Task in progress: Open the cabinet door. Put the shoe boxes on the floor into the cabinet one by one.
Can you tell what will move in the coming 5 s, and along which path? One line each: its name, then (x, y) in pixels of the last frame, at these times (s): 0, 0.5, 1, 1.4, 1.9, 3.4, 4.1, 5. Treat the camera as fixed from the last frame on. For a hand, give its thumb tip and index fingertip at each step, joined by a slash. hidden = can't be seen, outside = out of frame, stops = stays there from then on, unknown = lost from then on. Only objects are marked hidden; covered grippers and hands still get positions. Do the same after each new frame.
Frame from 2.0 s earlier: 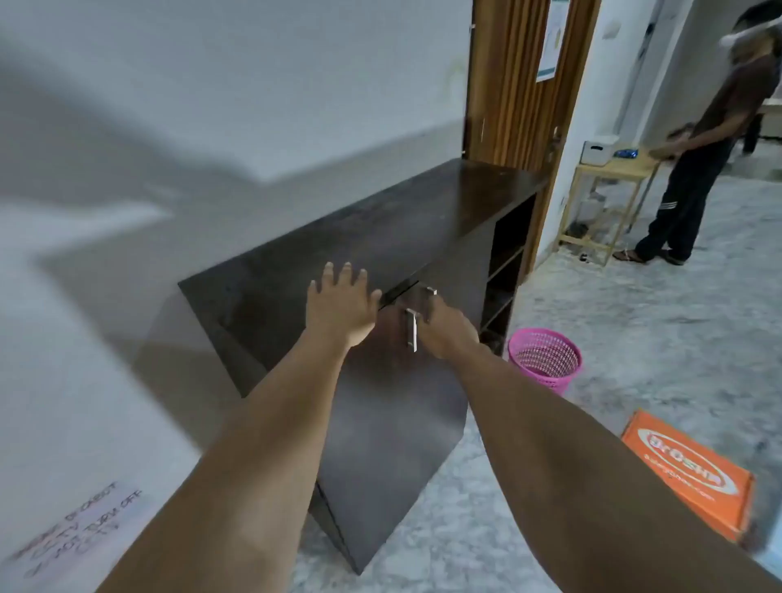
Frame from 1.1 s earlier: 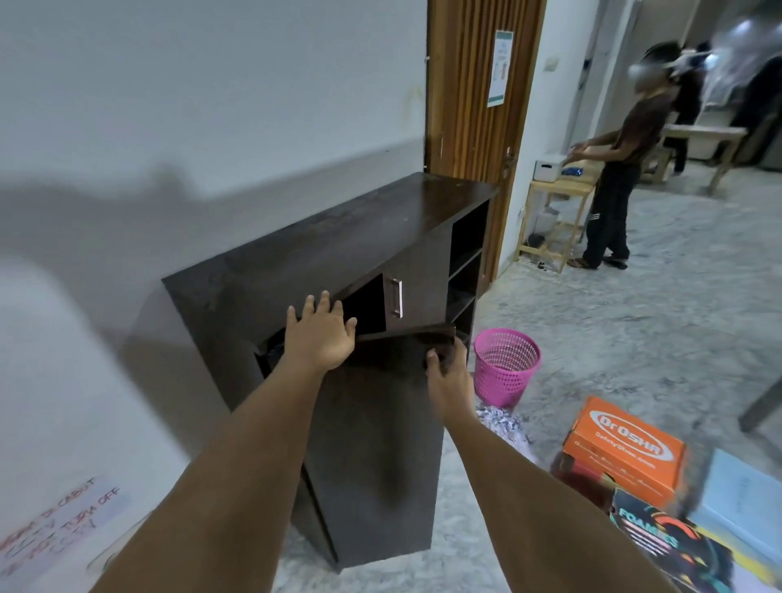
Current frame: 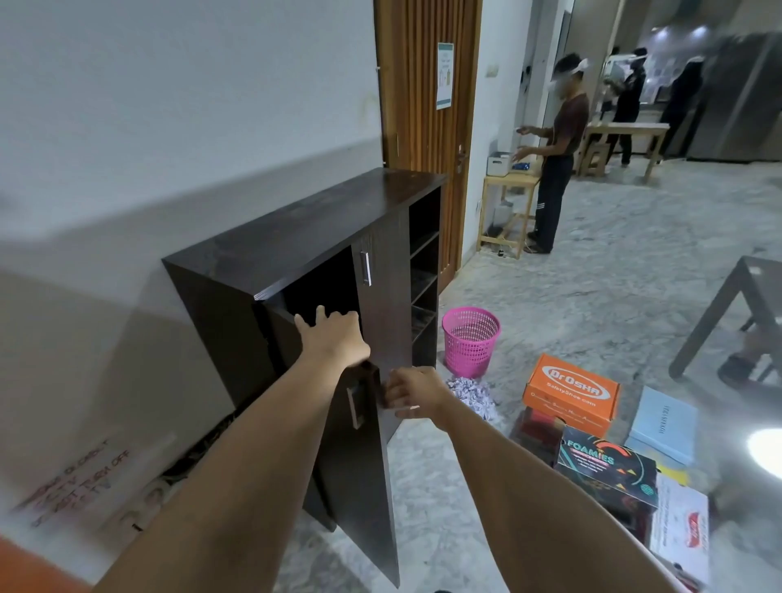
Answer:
dark left-hinged cabinet door: (352, 452) (316, 557) stops
dark right-hinged cabinet door: (387, 314) (387, 314) (388, 280) (406, 290) (444, 293) (442, 404) stops
black Foamies shoe box: (607, 468) (607, 468) (607, 468) (607, 468) (607, 468) (607, 468) (607, 468) (587, 450)
left hand: (356, 345)/(352, 317) (354, 254)/(343, 238) (348, 236)/(336, 228) (348, 235)/(337, 226) (348, 236)/(337, 227) (497, 296)/(480, 281) (592, 389)/(572, 393) (553, 445)/(548, 444)
right hand: (393, 378)/(385, 393) (394, 294)/(391, 298) (359, 265)/(363, 263) (392, 263)/(414, 272) (471, 259)/(471, 259) (536, 300)/(566, 299) (642, 410)/(653, 421) (622, 467)/(635, 477)

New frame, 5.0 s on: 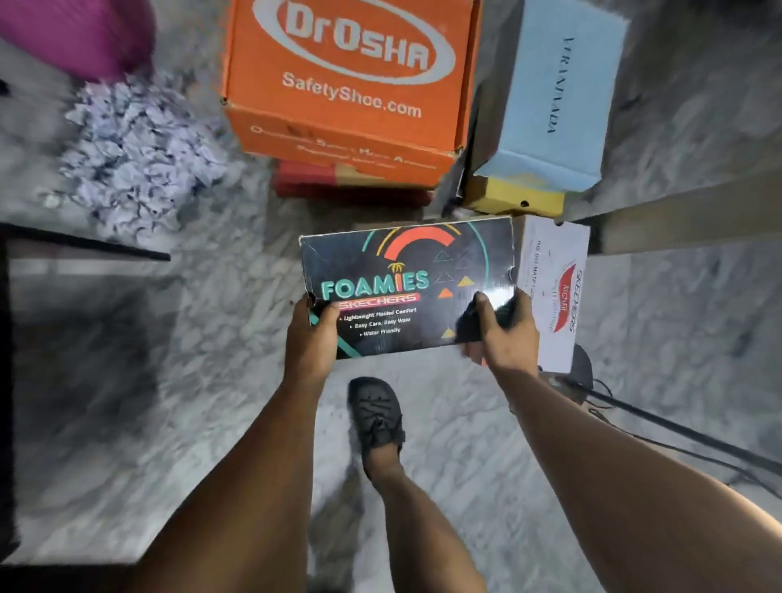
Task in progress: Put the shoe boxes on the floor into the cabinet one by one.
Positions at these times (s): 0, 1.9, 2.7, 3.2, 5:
black Foamies shoe box: (409, 286) outside stops
plain tan cardboard shoe box: hidden hidden (405, 291) (418, 267) outside
left hand: (332, 302)/(323, 290) outside (323, 287)/(321, 308) (366, 274)/(359, 268) outside
right hand: (482, 296)/(501, 294) outside (411, 252)/(416, 252) (457, 277)/(490, 263) outside

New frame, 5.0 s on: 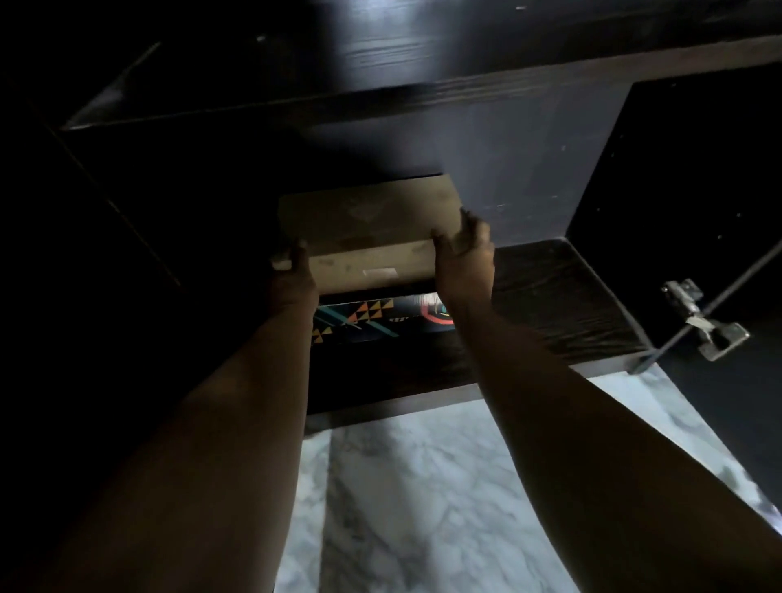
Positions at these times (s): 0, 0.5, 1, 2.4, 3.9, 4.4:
plain tan cardboard shoe box: (369, 232) (383, 249) stops
dark Onitsuka Tiger shoe box: hidden hidden hidden outside (357, 171) (355, 181)
left hand: (295, 242)/(267, 261) (327, 311)/(307, 320) outside outside unknown
right hand: (438, 231)/(463, 214) (459, 263)/(491, 247) outside outside (436, 153)/(479, 139) (450, 154)/(499, 123)

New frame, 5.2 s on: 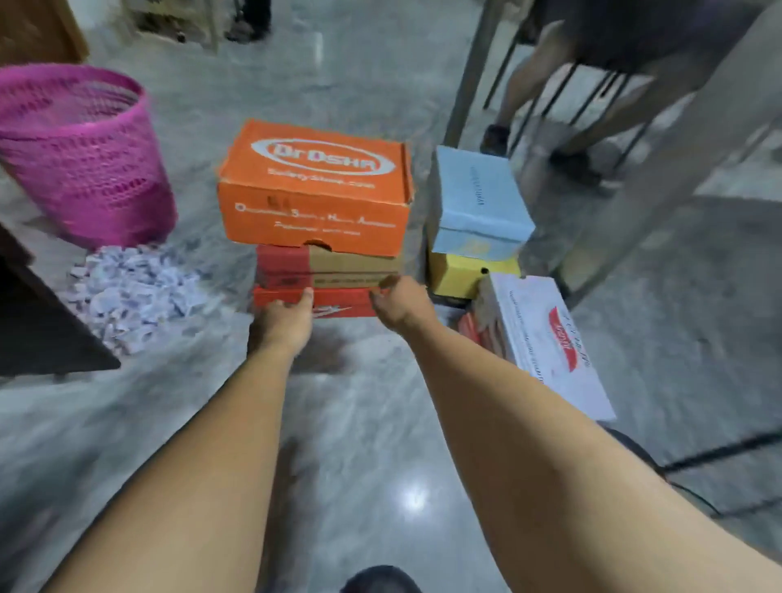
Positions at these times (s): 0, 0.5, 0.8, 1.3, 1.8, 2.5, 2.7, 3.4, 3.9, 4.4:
white Skechers shoe box: (544, 342) (551, 348) (544, 356) (265, 419) outside outside outside outside stops
red GoWalk 4 shoe box: (470, 328) (470, 328) (470, 328) (470, 328) (470, 328) (470, 328) (470, 328) (470, 328) (470, 328) (507, 388)
left hand: (306, 285)/(299, 312) (515, 343)/(506, 359) (513, 343)/(498, 359) (236, 398)/(238, 431) outside outside outside outside (369, 355)/(355, 355) (478, 389)/(451, 385)
right hand: (373, 291)/(379, 304) (550, 335)/(590, 346) (536, 351)/(551, 357) (311, 415)/(314, 385) outside outside outside (15, 420)/(44, 408) (413, 318)/(423, 317) (491, 399)/(534, 397)

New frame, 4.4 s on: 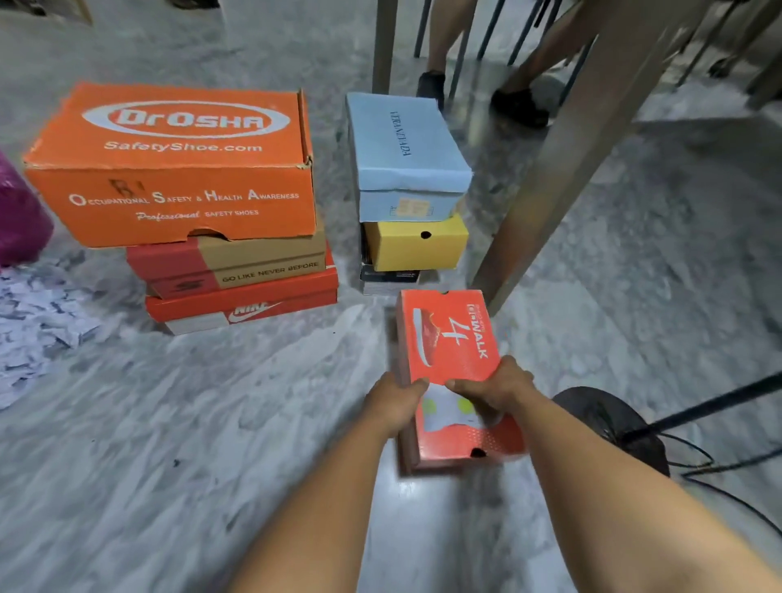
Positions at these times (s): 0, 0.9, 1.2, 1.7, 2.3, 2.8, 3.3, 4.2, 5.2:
red GoWalk 4 shoe box: (456, 373) outside hidden hidden hidden outside stops
orange Dr Osha shoe box: (177, 159) (177, 159) (177, 159) (177, 159) (177, 159) (177, 159) (202, 161) (191, 183) hidden
left hand: (425, 377)/(398, 375) outside unknown
right hand: (444, 384)/(495, 369) outside outside outside outside outside (287, 125)/(331, 124) (288, 158)/(278, 161) unknown

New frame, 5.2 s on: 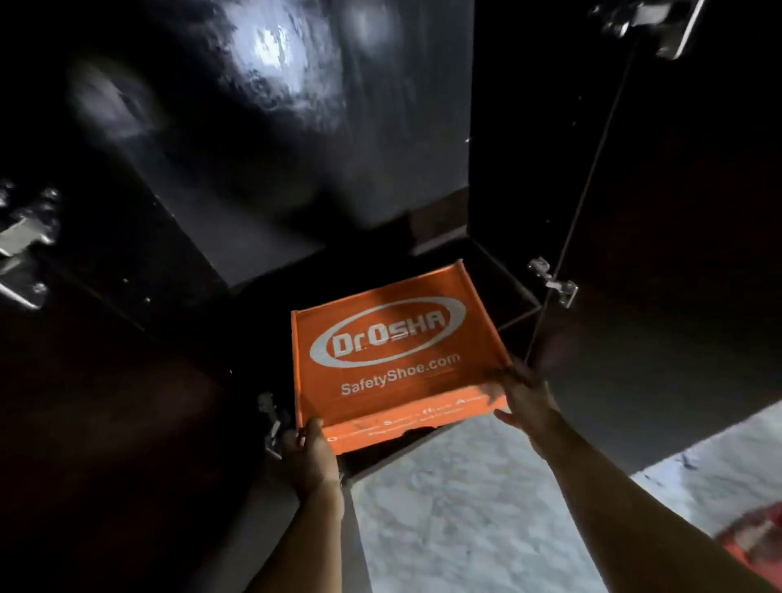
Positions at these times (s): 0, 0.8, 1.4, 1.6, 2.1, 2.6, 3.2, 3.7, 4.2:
orange Dr Osha shoe box: (393, 355) (333, 318) hidden hidden hidden hidden (322, 316) stops
tan and red Skechers Performance shoe box: outside outside outside outside outside outside (526, 514) (444, 352) (366, 305)
left hand: (320, 415)/(317, 422) (280, 364)/(310, 380) (713, 558)/(674, 554) outside outside outside/(774, 544) (465, 515)/(456, 485) (364, 394)/(348, 392) (291, 327)/(270, 327)
right hand: (496, 377)/(490, 362) (394, 307)/(412, 304) outside outside outside outside (612, 556)/(630, 557) (526, 324)/(537, 316) (436, 273)/(453, 259)

